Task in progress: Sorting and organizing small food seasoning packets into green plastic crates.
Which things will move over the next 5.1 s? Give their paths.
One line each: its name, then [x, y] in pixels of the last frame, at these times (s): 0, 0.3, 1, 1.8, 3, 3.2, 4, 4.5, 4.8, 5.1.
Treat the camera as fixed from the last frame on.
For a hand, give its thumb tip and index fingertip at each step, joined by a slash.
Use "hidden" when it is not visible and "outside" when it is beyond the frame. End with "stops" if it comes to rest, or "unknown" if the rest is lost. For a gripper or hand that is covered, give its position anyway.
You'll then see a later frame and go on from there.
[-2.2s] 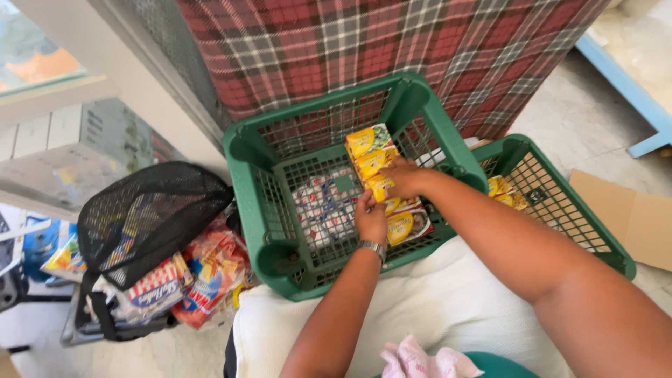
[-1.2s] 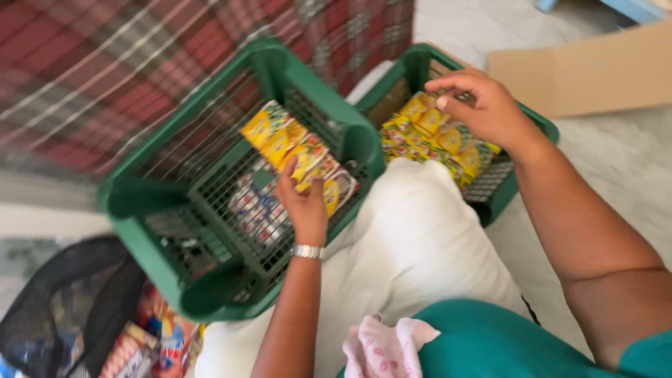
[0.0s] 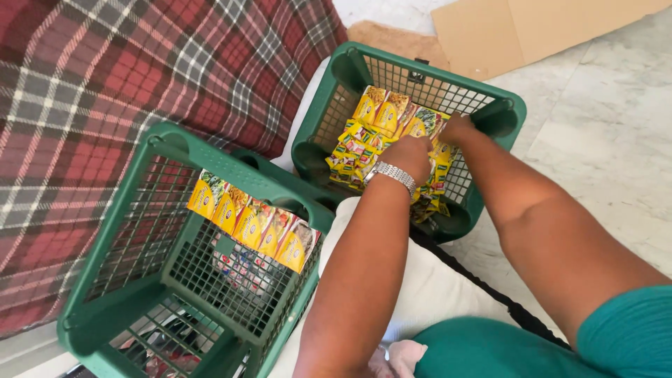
yellow twin seasoning sachets with brown and green pictures: [430, 127] [428, 129] [420, 128] [422, 114] [435, 109] [418, 120] [204, 284] [201, 279] [245, 261] [265, 252]
left hand: [424, 158]/[429, 147] [421, 164]/[421, 152] [415, 161]/[415, 151] [419, 127]/[399, 139] [398, 126]/[398, 91] [376, 146]/[376, 106] [205, 303]/[181, 287] [205, 298]/[180, 289] [244, 283]/[222, 272] [262, 274]/[243, 264]
right hand: [435, 138]/[451, 123] [438, 147]/[459, 115] [433, 136]/[431, 126] [446, 126]/[442, 116] [448, 131]/[457, 97] [436, 135]/[448, 94] [245, 287]/[205, 236] [224, 282]/[172, 243] [261, 255]/[226, 230] [273, 247]/[247, 223]

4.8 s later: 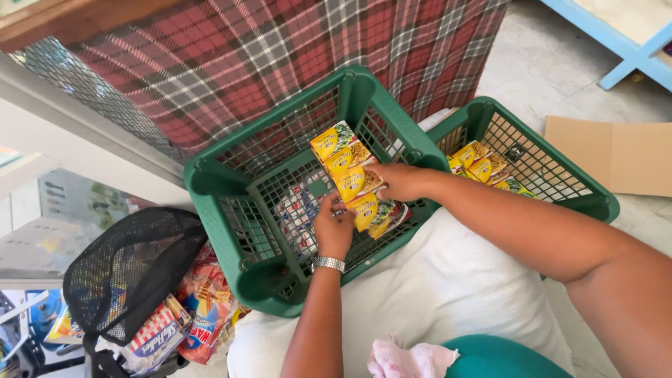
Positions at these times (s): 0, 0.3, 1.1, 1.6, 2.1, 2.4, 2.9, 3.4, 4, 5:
yellow twin seasoning sachets with brown and green pictures: [363, 195] [371, 202] [372, 206] [373, 205] [373, 206] [374, 205] [372, 206] [375, 211] [389, 201] [389, 201]
left hand: [352, 212]/[341, 194] [360, 217]/[348, 202] [363, 225]/[336, 190] [362, 222]/[336, 190] [359, 221]/[339, 192] [363, 218]/[342, 197] [369, 223]/[347, 202] [367, 215]/[350, 194] [403, 185]/[397, 162] [523, 201]/[526, 195]
right hand: [379, 198]/[362, 166] [384, 201]/[369, 173] [384, 206]/[379, 190] [385, 206]/[386, 193] [388, 214]/[390, 199] [387, 213]/[390, 199] [387, 212]/[390, 198] [381, 199]/[364, 187] [483, 122]/[470, 109] [511, 183]/[517, 176]

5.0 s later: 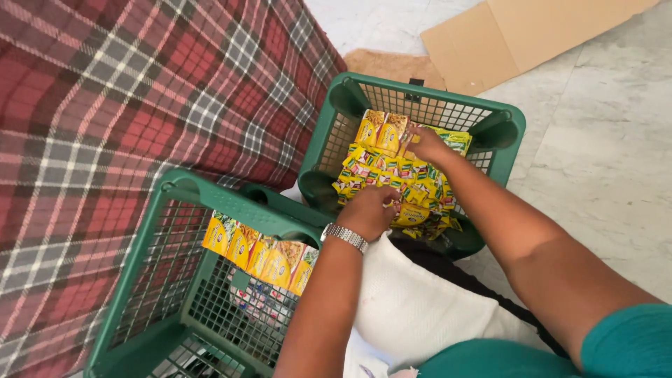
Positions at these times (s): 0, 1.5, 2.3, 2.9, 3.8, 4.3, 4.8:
yellow twin seasoning sachets with brown and green pictures: [407, 147] [389, 154] [395, 180] [372, 173] [268, 294] [174, 342] [158, 313]
left hand: [396, 209]/[397, 196] [389, 196]/[385, 171] [382, 183]/[385, 175] [351, 194]/[364, 188] [257, 333]/[232, 304] [199, 349]/[190, 329] [197, 331]/[183, 319]
right hand: [403, 147]/[405, 134] [396, 156]/[396, 147] [403, 173]/[389, 179] [395, 171]/[381, 161] [292, 294]/[278, 276] [165, 370]/[170, 352] [148, 307]/[119, 293]

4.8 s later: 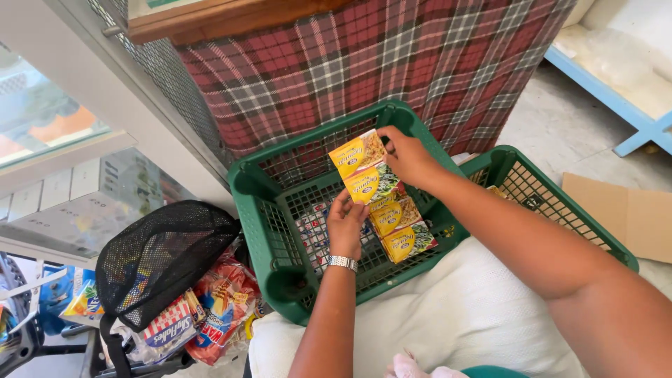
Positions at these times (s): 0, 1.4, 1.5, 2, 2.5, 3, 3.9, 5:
yellow twin seasoning sachets with brown and green pictures: [365, 168] [367, 182] [368, 183] [369, 179] [367, 176] stops
left hand: [360, 202]/[352, 189] [366, 213]/[357, 200] [368, 212]/[357, 199] [369, 211]/[355, 193] [374, 214]/[361, 196] [378, 217]/[363, 197] [380, 217]/[361, 196] [377, 216]/[358, 193]
right hand: [383, 157]/[379, 135] [383, 201]/[381, 185] [384, 201]/[382, 183] [388, 195]/[378, 176] [389, 197]/[377, 181] [392, 199]/[376, 184] [391, 198]/[377, 181] [378, 190]/[365, 166]

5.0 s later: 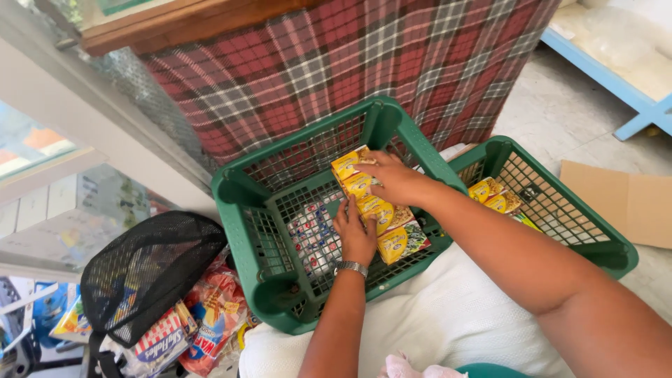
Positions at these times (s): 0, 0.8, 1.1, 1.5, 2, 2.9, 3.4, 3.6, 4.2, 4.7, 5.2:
yellow twin seasoning sachets with two brown pictures: [494, 196] [494, 196] [494, 196] [494, 196] [499, 198] [508, 209] [507, 232] [516, 238] [535, 227] [550, 206] [535, 196]
left hand: [373, 219]/[352, 196] [458, 201]/[466, 183] [561, 197]/[579, 183] [560, 220]/[572, 211] [541, 232]/[544, 228] [532, 221]/[536, 209] [523, 218]/[540, 206] [524, 221]/[536, 215] [545, 202]/[553, 200] [579, 178]/[585, 172] [550, 172]/[558, 162]
right hand: [373, 193]/[357, 168] [573, 215]/[575, 197] [570, 226]/[574, 210] [539, 223]/[539, 210] [513, 211]/[525, 191] [515, 219]/[541, 212] [522, 226]/[524, 215] [534, 227]/[530, 221] [566, 215]/[562, 214] [581, 209]/[577, 200] [577, 193]/[568, 182]

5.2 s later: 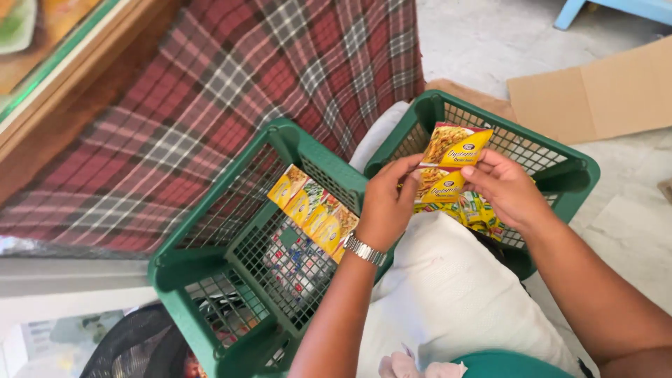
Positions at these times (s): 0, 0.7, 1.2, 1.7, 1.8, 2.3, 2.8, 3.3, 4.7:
yellow twin seasoning sachets with two brown pictures: [449, 166] [278, 231] [275, 247] [314, 239] [321, 241] [332, 242] stops
left hand: [418, 172]/[422, 157] [269, 259]/[261, 245] [272, 268]/[265, 258] [309, 260]/[300, 249] [315, 261]/[304, 248] [325, 263]/[303, 248] [326, 264]/[304, 247] [341, 272]/[303, 248] [328, 261]/[295, 241]
right hand: [467, 168]/[456, 157] [284, 226]/[259, 184] [265, 236]/[244, 207] [309, 227]/[290, 208] [316, 228]/[300, 208] [325, 228]/[313, 218] [328, 228]/[316, 221] [340, 242]/[320, 224] [298, 234]/[279, 221]

